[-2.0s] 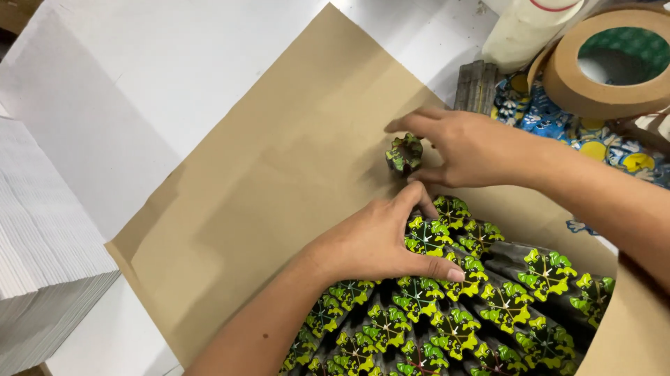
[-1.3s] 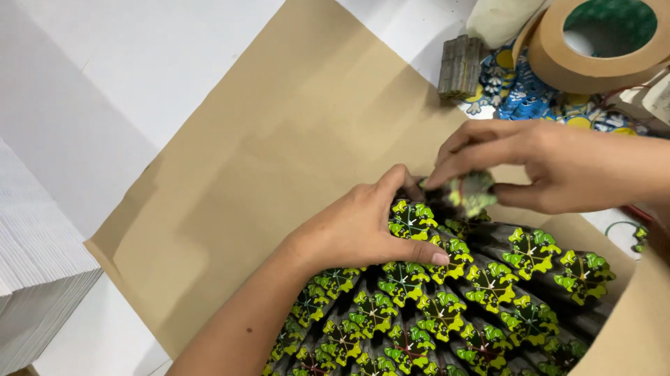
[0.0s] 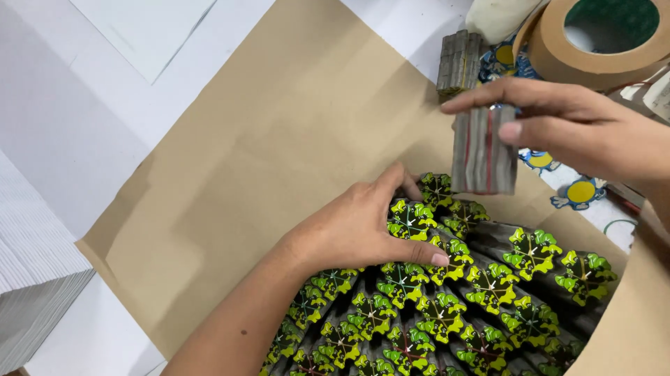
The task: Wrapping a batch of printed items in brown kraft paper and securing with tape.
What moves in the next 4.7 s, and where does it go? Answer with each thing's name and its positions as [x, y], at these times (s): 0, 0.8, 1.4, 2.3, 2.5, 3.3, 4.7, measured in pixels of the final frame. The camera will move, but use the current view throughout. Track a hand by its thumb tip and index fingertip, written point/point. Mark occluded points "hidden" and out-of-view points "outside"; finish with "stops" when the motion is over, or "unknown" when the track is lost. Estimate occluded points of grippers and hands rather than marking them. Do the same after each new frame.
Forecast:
stack of green flower-shaped printed cutouts: [485, 149] [465, 203] [472, 232] [482, 224] stops
stack of green flower-shaped printed cutouts: [459, 65] [459, 65] [459, 65] [437, 78] [429, 135] [443, 150] [439, 151]
left hand: [441, 264]/[410, 198] [435, 262]/[404, 194] [433, 267]/[403, 198] stops
right hand: [500, 151]/[455, 123] [463, 221]/[442, 183] [450, 222]/[447, 212] [449, 115]/[440, 46] [454, 133]/[431, 96] [475, 164]/[433, 114] [461, 179]/[424, 118]

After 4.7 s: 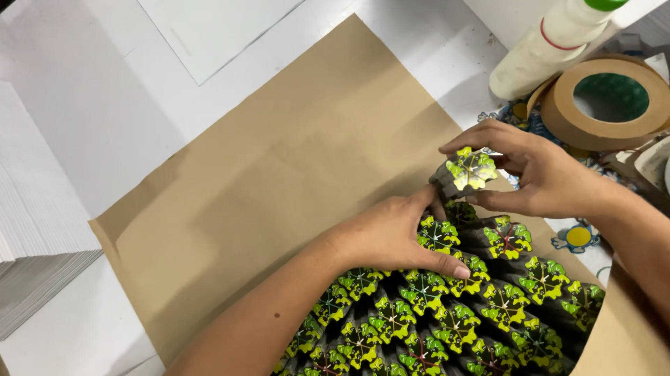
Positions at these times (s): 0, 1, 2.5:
stack of green flower-shaped printed cutouts: [465, 172] [467, 211] [458, 205]
left hand: [459, 277]/[435, 215] [451, 214]/[429, 163] [424, 179]/[456, 184]
right hand: [477, 200]/[447, 146] [489, 222]/[454, 189] [508, 230]/[455, 194]

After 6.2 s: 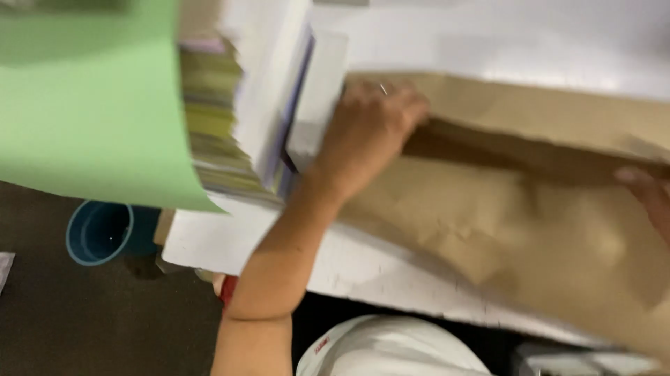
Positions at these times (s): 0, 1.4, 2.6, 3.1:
brown kraft paper sheet: [492, 198] [578, 292] outside outside
left hand: [417, 116]/[419, 107] [460, 65]/[452, 66] [550, 122]/[558, 119] [546, 141]/[566, 129]
right hand: [630, 169]/[649, 160] outside outside outside

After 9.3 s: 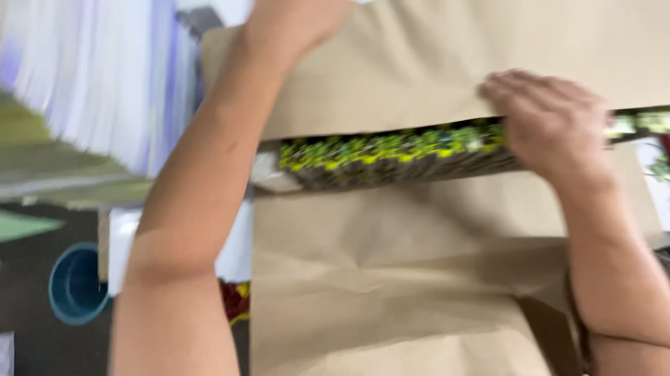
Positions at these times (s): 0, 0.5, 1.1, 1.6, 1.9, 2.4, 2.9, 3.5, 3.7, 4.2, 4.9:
brown kraft paper sheet: [419, 78] [597, 60] [592, 60] [551, 84] [566, 92] [531, 107] [509, 38] [498, 38] [510, 27] [510, 31] [509, 36]
left hand: [380, 1]/[365, 10] outside [650, 1]/outside [646, 24]/outside [656, 34]/outside [654, 98]/outside [654, 119]/outside [649, 116]/outside [647, 115]/outside [653, 118]/outside [649, 122]/outside
right hand: [515, 92]/[490, 88] [535, 123]/[535, 85] [543, 120]/[548, 79] outside outside outside outside outside outside outside/[646, 70] outside

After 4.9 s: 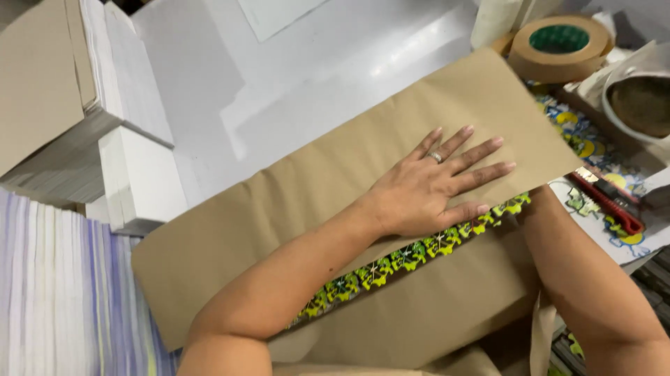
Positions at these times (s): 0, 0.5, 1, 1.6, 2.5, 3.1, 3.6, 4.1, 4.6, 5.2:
brown kraft paper sheet: [340, 180] [343, 177] [345, 181] [335, 186] [332, 172] [339, 167] [345, 169] [376, 187] [345, 205] [305, 243]
left hand: [484, 212]/[511, 163] [488, 211]/[514, 162] [496, 212]/[523, 164] [501, 203]/[521, 159] [474, 120]/[506, 104] [468, 122]/[503, 114] [460, 117]/[496, 112] [357, 122]/[358, 113] [205, 189]/[204, 202] [335, 181]/[317, 142]
right hand: [515, 116]/[485, 102] [516, 137]/[490, 116] [640, 53]/[617, 48] [372, 271]/[361, 257] [378, 269]/[358, 238] [399, 269]/[363, 239] [390, 263]/[364, 241] [379, 261]/[360, 240] [375, 265]/[357, 251] [347, 263]/[337, 269]

